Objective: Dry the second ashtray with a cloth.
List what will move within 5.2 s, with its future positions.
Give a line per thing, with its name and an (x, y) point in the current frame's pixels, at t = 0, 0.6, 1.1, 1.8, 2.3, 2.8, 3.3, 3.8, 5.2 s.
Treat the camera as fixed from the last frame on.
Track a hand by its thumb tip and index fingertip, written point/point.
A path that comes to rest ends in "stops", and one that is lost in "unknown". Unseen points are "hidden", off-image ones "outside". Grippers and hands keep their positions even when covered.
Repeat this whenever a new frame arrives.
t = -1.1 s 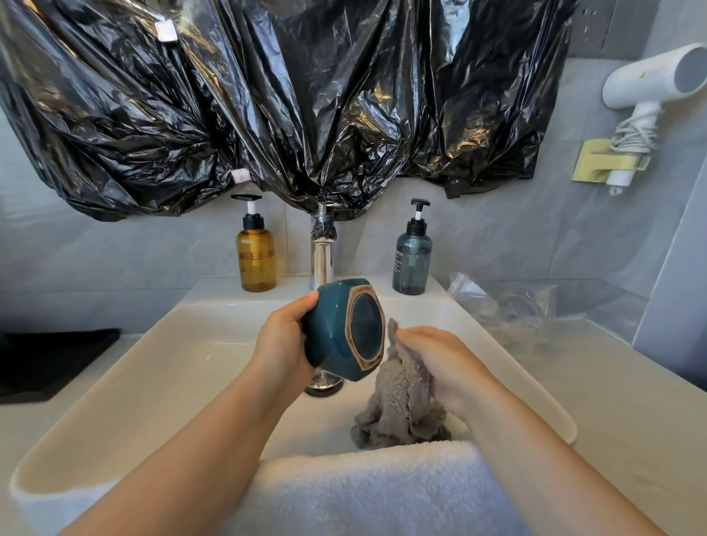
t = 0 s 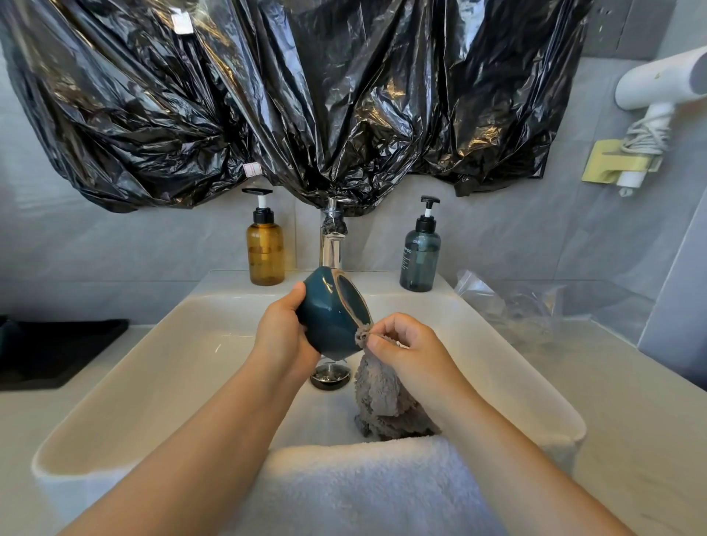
teal ceramic ashtray: (333, 314) (358, 327) (354, 332) (357, 342) (344, 331) (342, 329) (336, 326) (349, 333) (340, 342)
gray cloth: (387, 392) (410, 377) (402, 383) (401, 382) (390, 385) (390, 373) (385, 379) (394, 378) (434, 339)
left hand: (306, 284)/(322, 284) (329, 289)/(350, 289) (334, 293)/(350, 297) (347, 299)/(361, 310) (328, 292)/(351, 301) (326, 291)/(344, 297) (318, 292)/(341, 294) (333, 297)/(352, 301) (333, 285)/(342, 304)
right hand: (367, 333)/(363, 337) (432, 295)/(428, 293) (400, 312)/(399, 317) (396, 303)/(392, 298) (360, 325)/(358, 322) (386, 307)/(385, 295) (370, 323)/(350, 293) (385, 310)/(378, 283) (427, 318)/(442, 292)

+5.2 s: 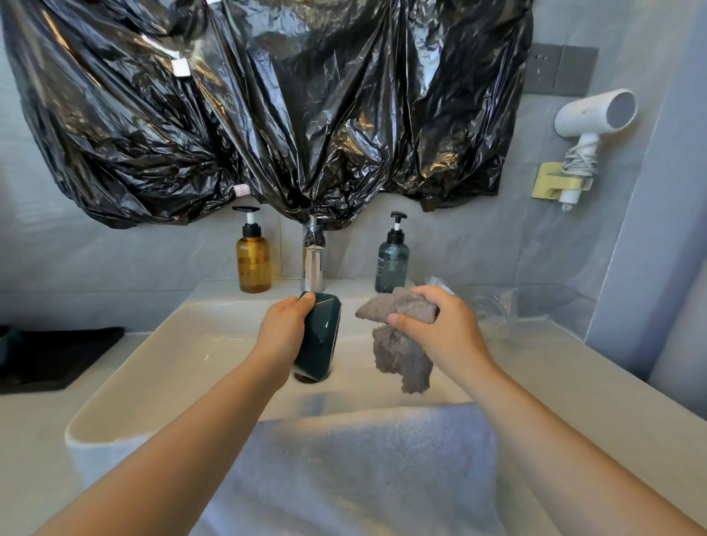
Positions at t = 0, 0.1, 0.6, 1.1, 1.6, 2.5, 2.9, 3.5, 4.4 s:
teal ceramic ashtray: (317, 336) (323, 335) (415, 463) outside outside outside outside (28, 341) (55, 342)
gray cloth: (400, 335) (413, 330) (564, 449) (554, 521) (554, 521) (554, 521) hidden hidden hidden
left hand: (310, 290)/(318, 305) (319, 287)/(325, 303) (413, 377)/(424, 413) outside outside outside outside (1, 339)/outside (29, 338)/(19, 361)
right hand: (388, 314)/(400, 293) (405, 305)/(418, 282) (581, 437)/(592, 388) (563, 479)/(548, 466) (472, 479)/(439, 517) (88, 531)/outside (57, 394)/(86, 405) (83, 356)/(91, 367) (71, 355)/(78, 349)

